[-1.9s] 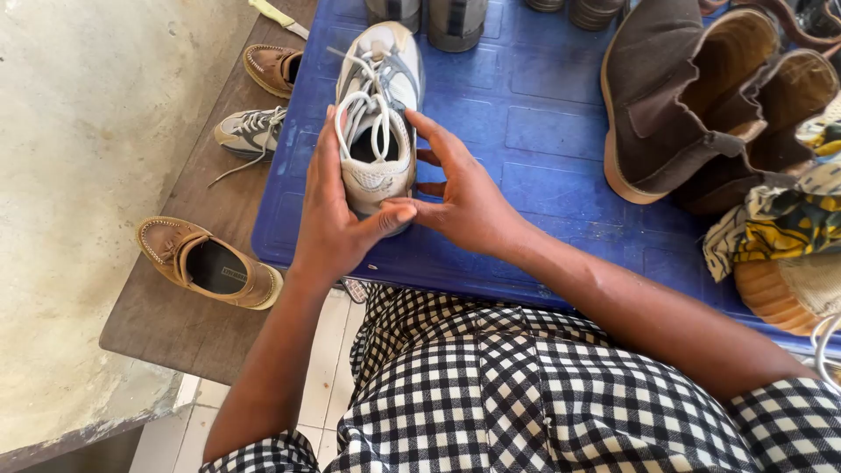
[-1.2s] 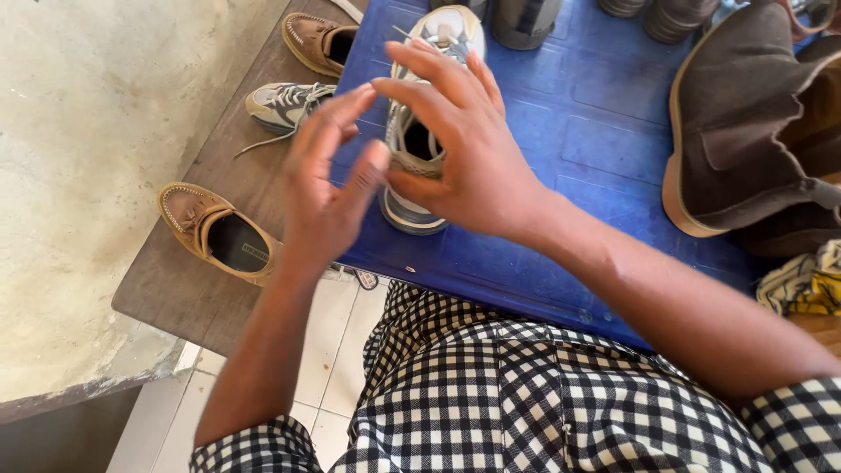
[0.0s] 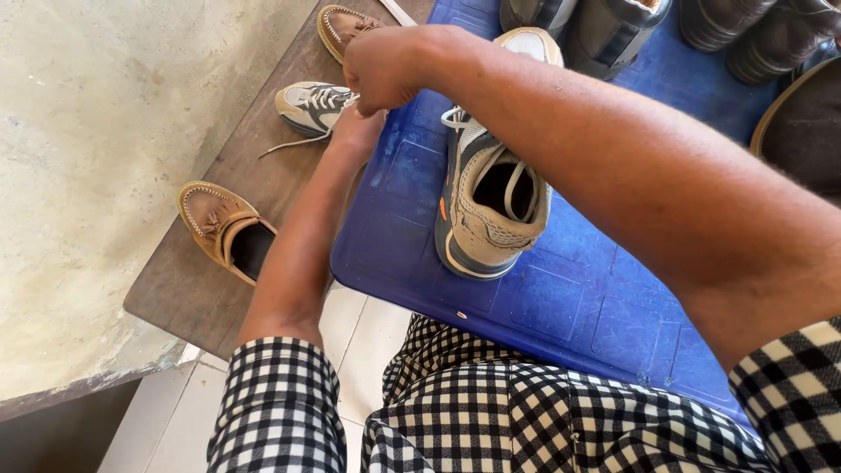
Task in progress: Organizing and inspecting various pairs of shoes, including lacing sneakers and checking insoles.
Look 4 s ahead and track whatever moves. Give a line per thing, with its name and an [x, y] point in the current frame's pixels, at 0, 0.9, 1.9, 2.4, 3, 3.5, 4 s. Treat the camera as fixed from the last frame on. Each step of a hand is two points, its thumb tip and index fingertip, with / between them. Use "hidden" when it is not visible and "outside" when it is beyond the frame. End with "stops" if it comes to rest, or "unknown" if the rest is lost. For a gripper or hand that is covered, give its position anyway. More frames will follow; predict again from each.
white and grey sneaker: [322, 109] [267, 7] [703, 316] [708, 374] [708, 380] [702, 372] [785, 416]
left hand: [383, 105]/[382, 110] [304, 86]/[292, 90] outside [740, 423]/[752, 419] [697, 383]/[713, 362] [685, 368]/[678, 359] outside
right hand: [367, 114]/[380, 99] [381, 7]/[406, 22] [755, 446]/[774, 315] [758, 437]/[819, 366] [768, 381]/[779, 366] [740, 364]/[769, 323] outside

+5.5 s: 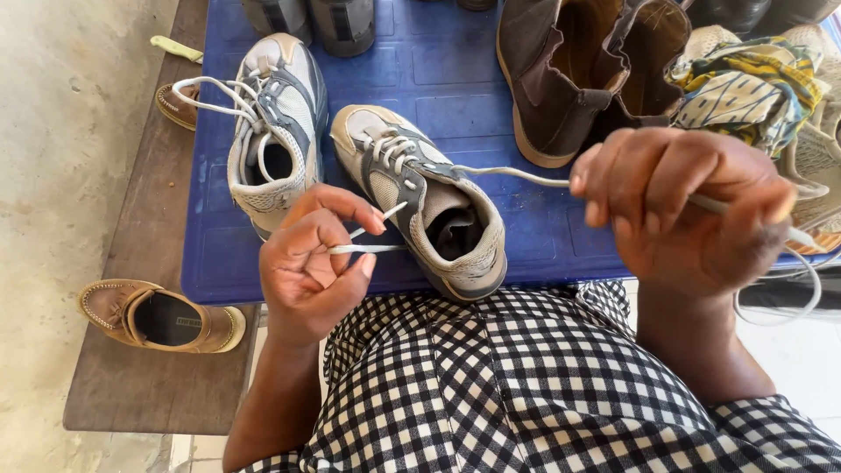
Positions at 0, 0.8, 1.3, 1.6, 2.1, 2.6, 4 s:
white and grey sneaker: [420, 197] [421, 192] [408, 153] [404, 156] [421, 159] [409, 162] [403, 169]
left hand: [371, 263]/[337, 272] [287, 250]/[305, 221] [425, 245]/[346, 148] [429, 242]/[340, 165] [442, 241]/[362, 167] [426, 255]/[350, 173] [419, 260]/[334, 182]
right hand: [791, 193]/[667, 243] [480, 337]/[491, 317] [488, 310]/[478, 294] [495, 324]/[488, 249] [501, 209]/[504, 182] [484, 257]/[492, 213] [613, 432]/[598, 393]

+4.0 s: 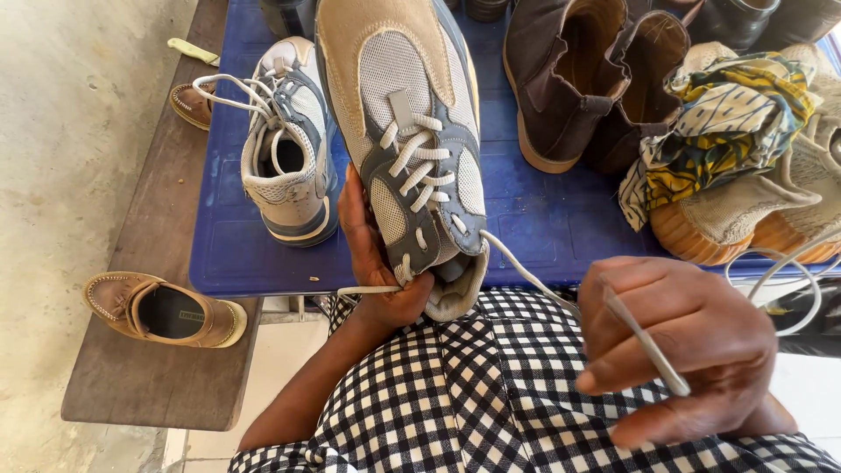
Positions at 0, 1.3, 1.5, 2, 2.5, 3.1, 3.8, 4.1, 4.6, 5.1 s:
white and grey sneaker: [413, 160] [446, 143] [428, 138] [422, 131] [439, 146] [454, 171] stops
dark grey insole: hidden hidden [470, 240] [556, 231] [640, 232] [605, 199] [504, 173] [498, 196] [488, 205] [489, 215]
left hand: [423, 255]/[343, 174] [461, 243]/[390, 158] [445, 228]/[373, 159] [431, 221]/[365, 151] [421, 207]/[387, 136] [423, 273]/[397, 206] [467, 237]/[474, 147] [434, 230]/[460, 212] [375, 203]/[409, 204] [375, 215]/[407, 222]
right hand: [609, 418]/[595, 381] [458, 324]/[463, 248] [488, 313]/[488, 260] [616, 248]/[650, 242] [659, 216]/[732, 229] [622, 216]/[701, 162] [544, 223]/[554, 151] [558, 183]/[582, 150] [598, 174]/[593, 123] [602, 154]/[602, 128]

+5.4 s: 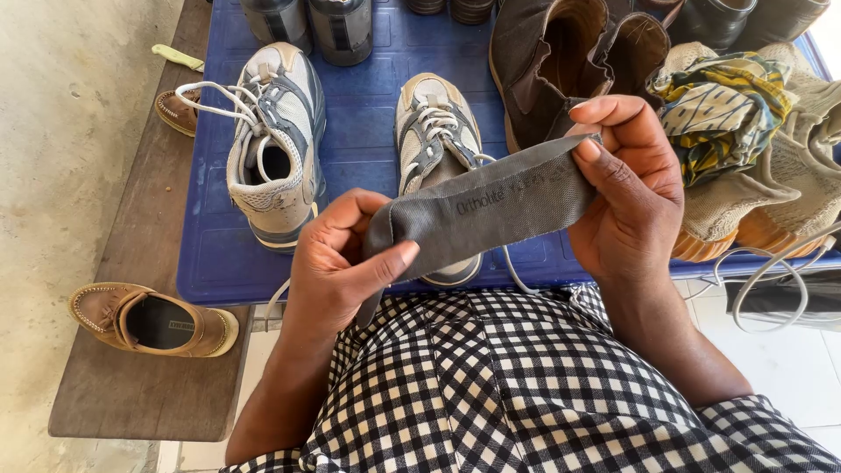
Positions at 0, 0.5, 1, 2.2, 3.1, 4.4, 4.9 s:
dark grey insole: [480, 210] [481, 210] [482, 213] [461, 297] [460, 254] [532, 294] [527, 267]
left hand: [410, 252]/[406, 226] [366, 209]/[380, 221] [390, 231]/[394, 217] [499, 279]/[473, 271] [425, 223]/[418, 219] unknown
right hand: [588, 145]/[587, 124] [596, 134]/[598, 120] [597, 134]/[600, 118] [489, 334]/[471, 244] [519, 242]/[518, 254] [529, 302]/[532, 298] [559, 253]/[556, 243]

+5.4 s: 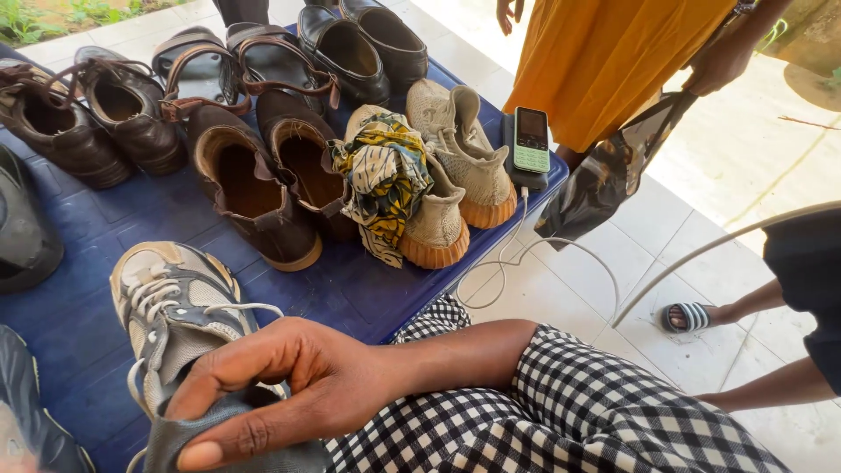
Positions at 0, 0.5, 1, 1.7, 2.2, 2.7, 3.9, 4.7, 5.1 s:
white and grey sneaker: [191, 335] [191, 335] [191, 335] [191, 335] [191, 335] [191, 335] [178, 359] [167, 372] [174, 376]
dark grey insole: [223, 434] [219, 413] [197, 376] [195, 364] [224, 419] [230, 445] [239, 422] [240, 437] [219, 442]
right hand: [235, 432]/[225, 411] [215, 400]/[161, 361] [251, 317]/[225, 296] [280, 293]/[277, 285] [245, 419]/[230, 419] [235, 439]/[216, 426] [176, 330]/[127, 296] [215, 400]/[200, 394] outside/[180, 428]

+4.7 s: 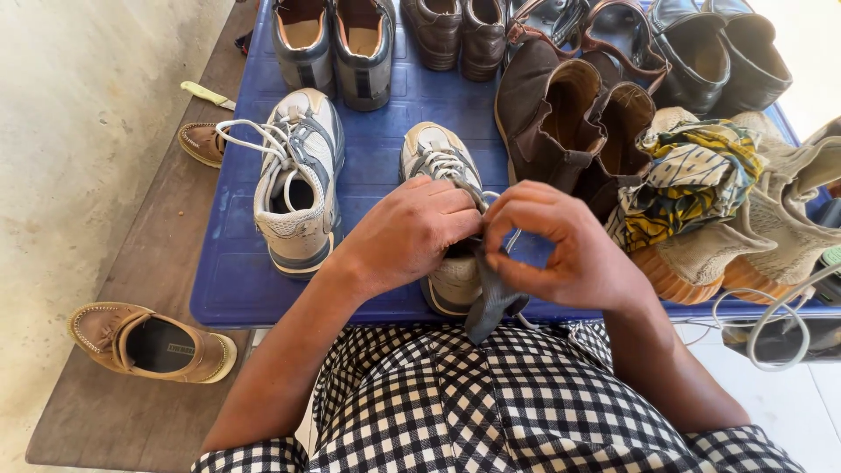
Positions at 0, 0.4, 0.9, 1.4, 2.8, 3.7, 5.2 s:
white and grey sneaker: [447, 213] [448, 220] [457, 219] [451, 221] [454, 218] [455, 219] [427, 159]
dark grey insole: [491, 292] [484, 283] [487, 316] [489, 296] hidden hidden hidden
left hand: [459, 237]/[472, 228] [463, 233]/[479, 215] [444, 214]/[445, 194] [444, 239]/[445, 202] [424, 253]/[442, 203] [422, 255]/[442, 204] [401, 225]/[434, 199]
right hand: [500, 253]/[500, 241] [454, 318]/[459, 255] [430, 336]/[501, 279] [486, 305]/[465, 260] [433, 306]/[478, 273] [435, 306]/[470, 270] [452, 305]/[454, 279]

